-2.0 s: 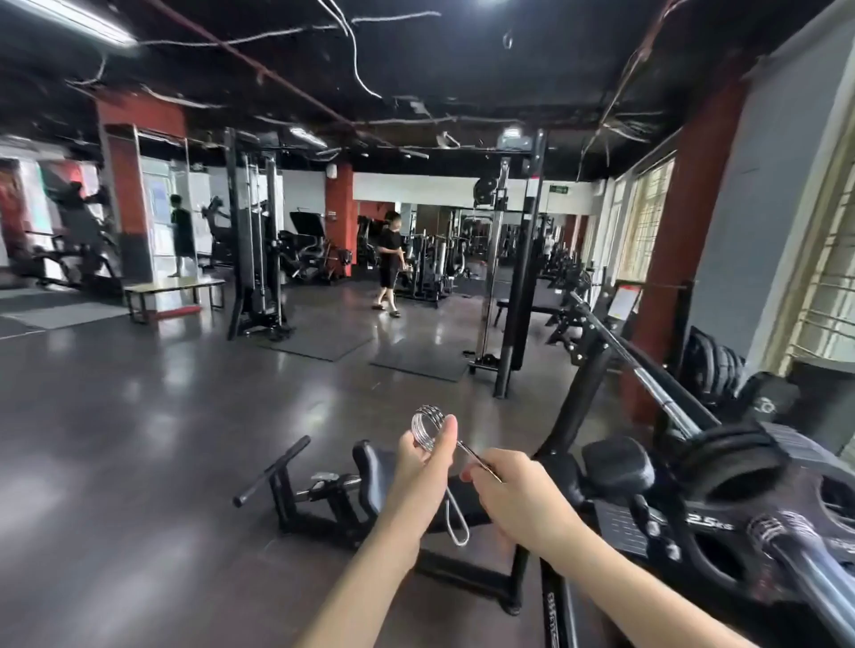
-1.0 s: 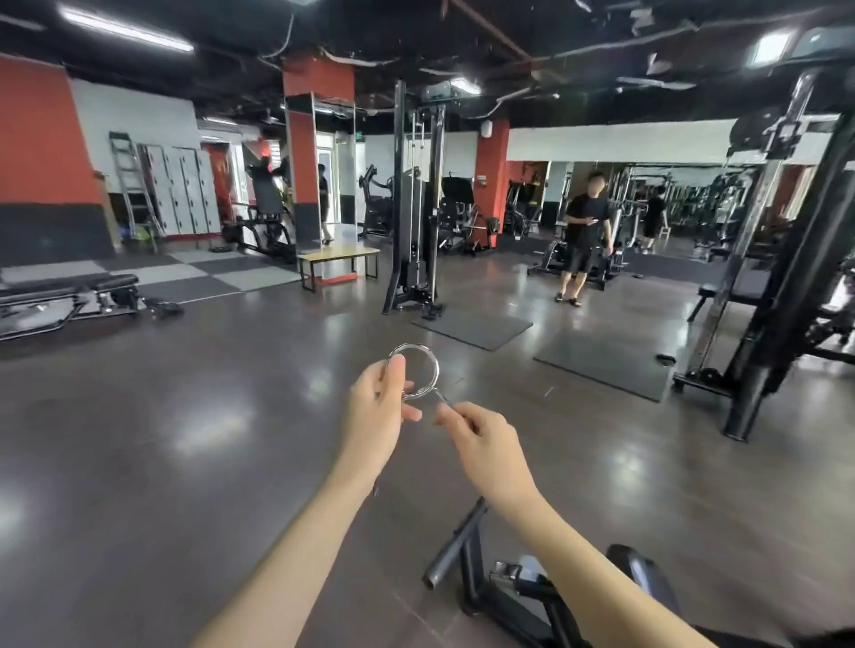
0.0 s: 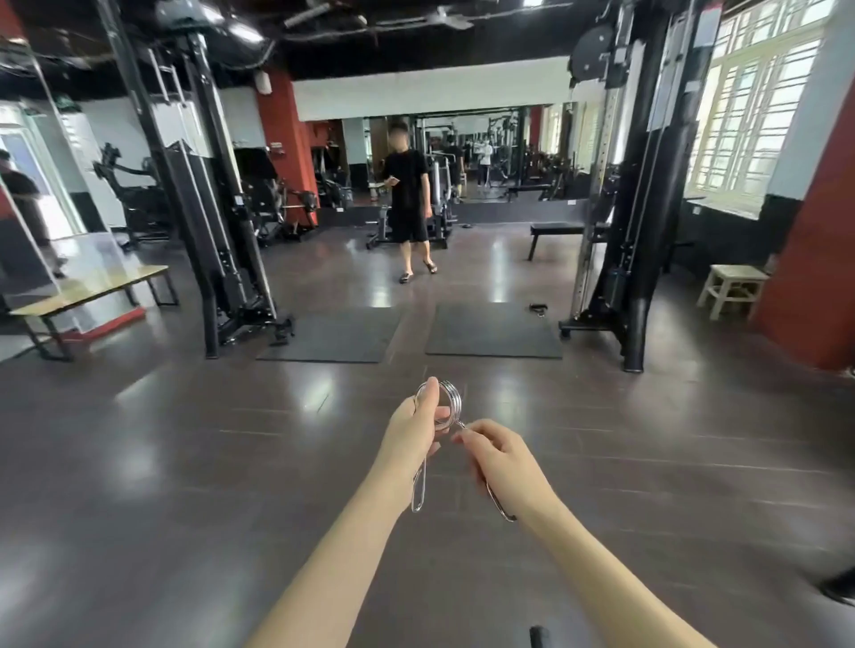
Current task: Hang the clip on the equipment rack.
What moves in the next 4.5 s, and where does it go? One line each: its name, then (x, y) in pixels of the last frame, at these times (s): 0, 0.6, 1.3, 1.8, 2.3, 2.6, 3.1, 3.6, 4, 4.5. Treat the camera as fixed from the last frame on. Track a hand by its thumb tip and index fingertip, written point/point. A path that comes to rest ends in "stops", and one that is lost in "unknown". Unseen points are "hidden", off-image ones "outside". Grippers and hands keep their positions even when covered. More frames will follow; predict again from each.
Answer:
chrome spring clip: (442, 418) (585, 305) (833, 253) outside outside outside outside outside stops
left hand: (437, 382)/(450, 403) (585, 270)/(595, 281) (817, 219)/(828, 232) outside outside outside outside outside outside outside
right hand: (468, 437)/(454, 450) (586, 283)/(576, 294) (816, 240)/(797, 253) outside outside outside outside outside outside outside

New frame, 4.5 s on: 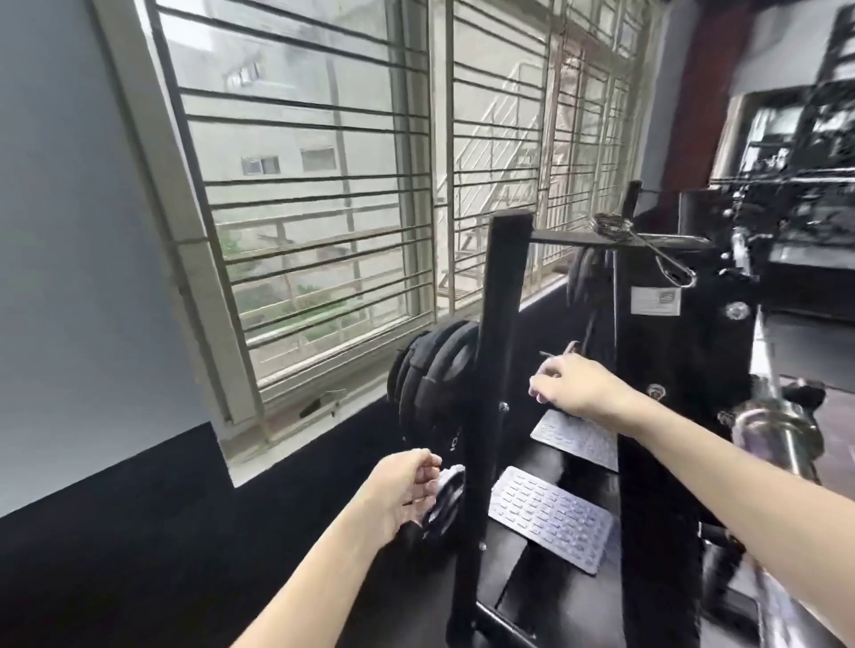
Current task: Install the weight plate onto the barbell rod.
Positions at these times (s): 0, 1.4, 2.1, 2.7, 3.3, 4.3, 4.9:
black 2.5 kg weight plate: (398, 378) (408, 378) (397, 303) (505, 401) outside outside (797, 529)
left hand: (429, 462)/(441, 467) (410, 356)/(400, 382) (367, 277)/(377, 296) (455, 334)/(447, 356) outside (788, 608)/outside (754, 399)/(754, 461)
right hand: (536, 384)/(534, 401) (418, 337)/(435, 333) (414, 300)/(420, 304) (579, 346)/(562, 393) unknown

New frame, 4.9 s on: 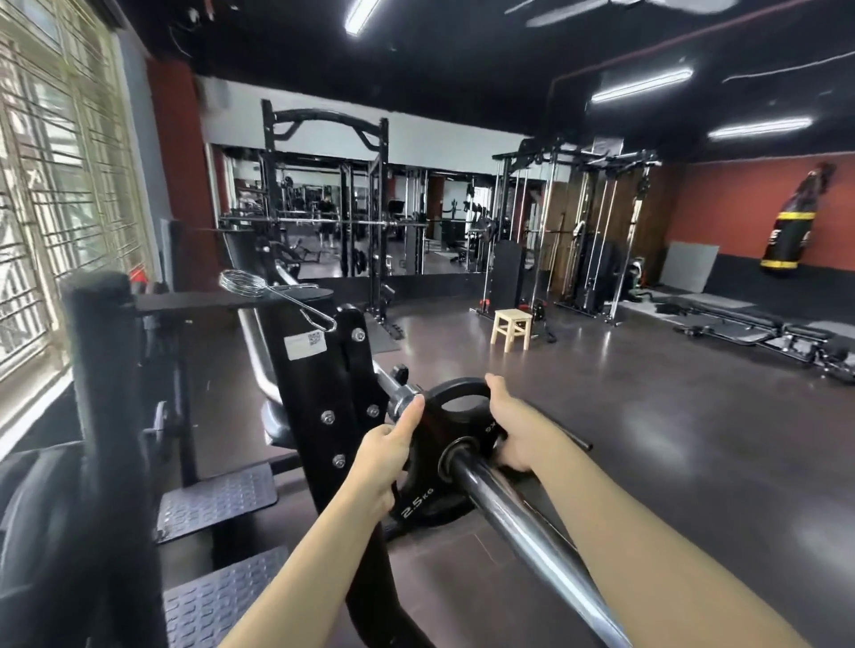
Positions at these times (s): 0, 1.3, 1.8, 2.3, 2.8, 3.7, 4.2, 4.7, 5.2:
black 2.5 kg weight plate: (452, 456) (403, 417) stops
black 2.5 kg weight plate: outside outside outside outside outside (526, 520) (676, 610) outside outside
left hand: (430, 395)/(430, 431) outside outside outside outside (398, 447)/(403, 511) (565, 523)/(571, 599) (654, 613)/outside (633, 588)/outside
right hand: (478, 373)/(477, 415) outside outside outside outside (643, 430)/(617, 462) (754, 517)/(749, 579) (783, 592)/(716, 641) (695, 539)/(661, 599)

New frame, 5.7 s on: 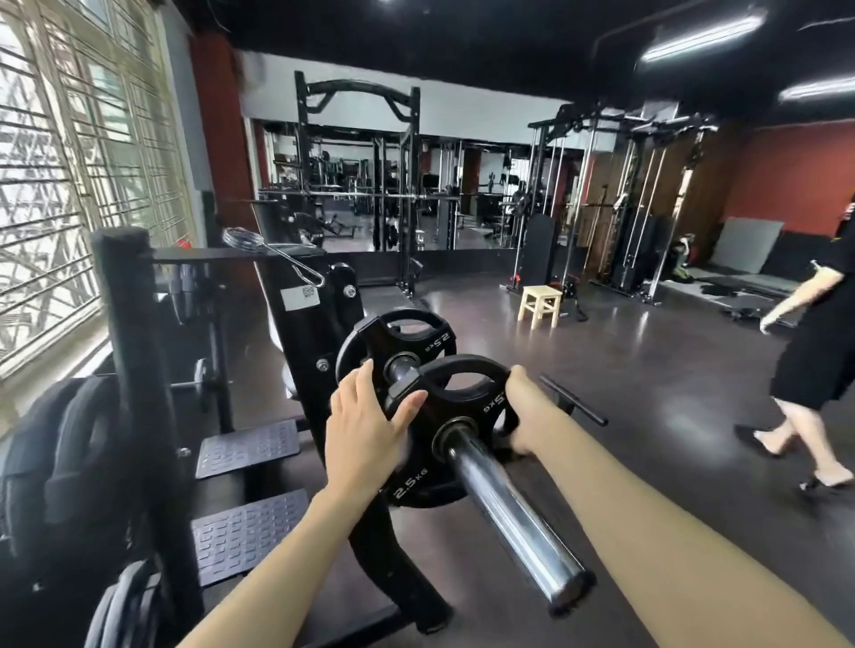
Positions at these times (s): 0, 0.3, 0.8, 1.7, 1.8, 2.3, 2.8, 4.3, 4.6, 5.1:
black 2.5 kg weight plate: (452, 433) (424, 399) (411, 380) (404, 373) stops
black 2.5 kg weight plate: (11, 492) (11, 492) (11, 492) (11, 492) (11, 492) (11, 492) (5, 492) (250, 475) (508, 574) (584, 615)
left hand: (418, 394)/(369, 362) (393, 347)/(340, 322) (385, 327)/(367, 319) (209, 454)/(225, 469) (115, 493)/(136, 501) outside outside/(13, 514) (145, 408)/(159, 471) (370, 452)/(388, 513) (478, 483)/(497, 517)
right hand: (506, 368)/(494, 393) (478, 348)/(481, 368) (463, 342)/(462, 362) (321, 340)/(314, 351) (244, 365)/(242, 379) outside (18, 433)/(45, 420) (359, 347)/(366, 398) (623, 446)/(618, 508) (654, 488)/(631, 543)

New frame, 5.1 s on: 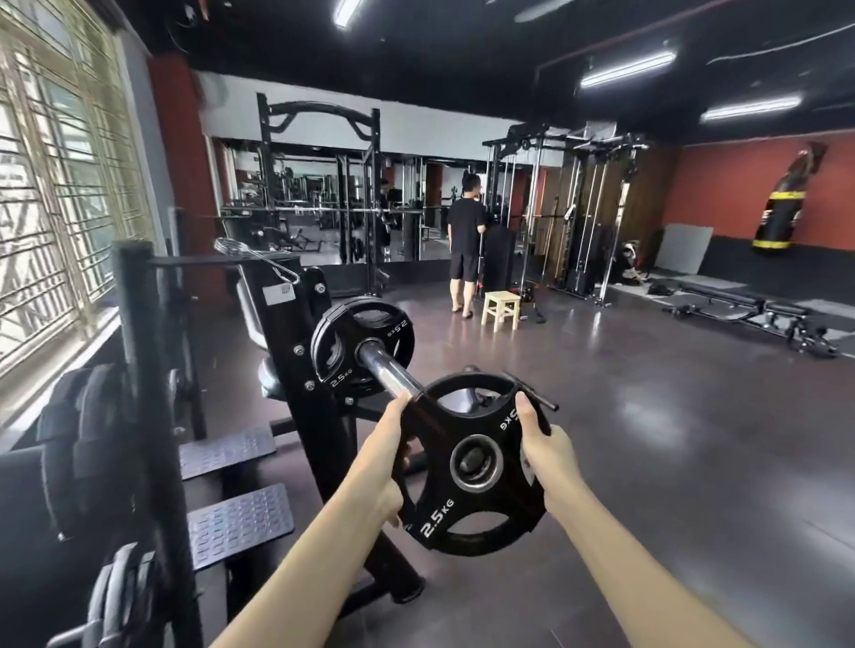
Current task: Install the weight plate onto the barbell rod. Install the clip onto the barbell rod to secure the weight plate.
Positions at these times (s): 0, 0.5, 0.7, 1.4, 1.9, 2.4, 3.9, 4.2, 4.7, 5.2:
chrome spring clip: (247, 253) (247, 253) (247, 253) (247, 253) (247, 253) (247, 253) (247, 253) (247, 253) (254, 250) (318, 239)
black 2.5 kg weight plate: (476, 464) (476, 465) (472, 462) (443, 430) (396, 379) (385, 370) (374, 354) stops
left hand: (408, 387)/(425, 416) (429, 401)/(435, 426) (440, 402)/(432, 434) (406, 371)/(407, 412) (366, 322)/(358, 360) (335, 322)/(324, 331) (331, 308)/(313, 312) (257, 238)/(221, 230) (254, 236)/(226, 233) (297, 228)/(306, 217)
right hand: (520, 389)/(517, 436) (527, 380)/(494, 431) (525, 396)/(494, 430) (494, 372)/(478, 389) (426, 307)/(446, 346) (420, 315)/(423, 341) (383, 290)/(387, 298) (387, 289)/(389, 291) (382, 280)/(382, 279) (368, 244)/(395, 229)

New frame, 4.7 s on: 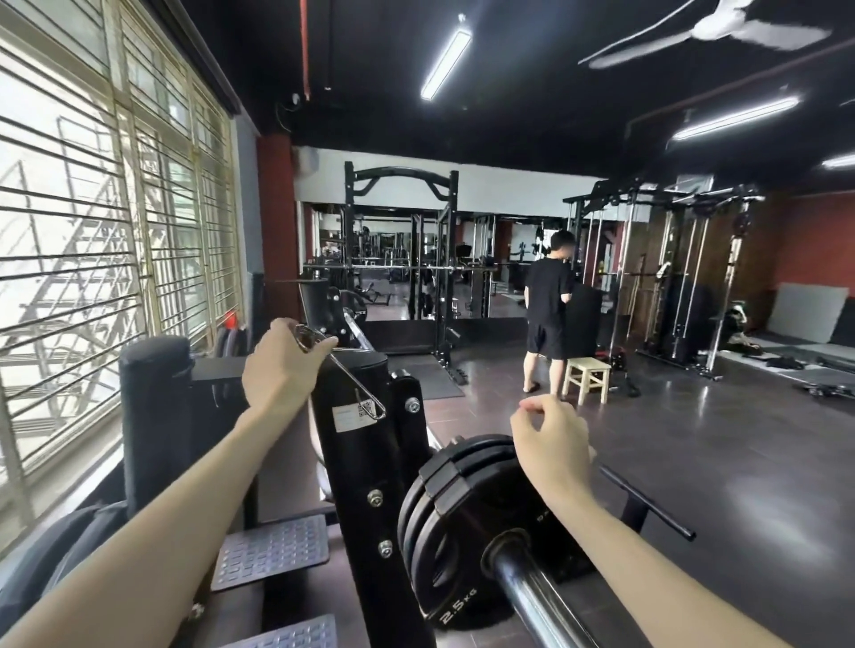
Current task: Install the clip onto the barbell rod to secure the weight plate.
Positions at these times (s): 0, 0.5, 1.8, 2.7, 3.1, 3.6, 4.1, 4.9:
chrome spring clip: (327, 351) (427, 344) outside outside outside outside outside (601, 628)
left hand: (329, 333)/(291, 326) (395, 328)/(410, 310) outside outside outside outside outside (596, 612)/outside
right hand: (522, 413)/(519, 407) (525, 372)/(563, 338) outside outside outside outside outside (639, 567)/(641, 600)

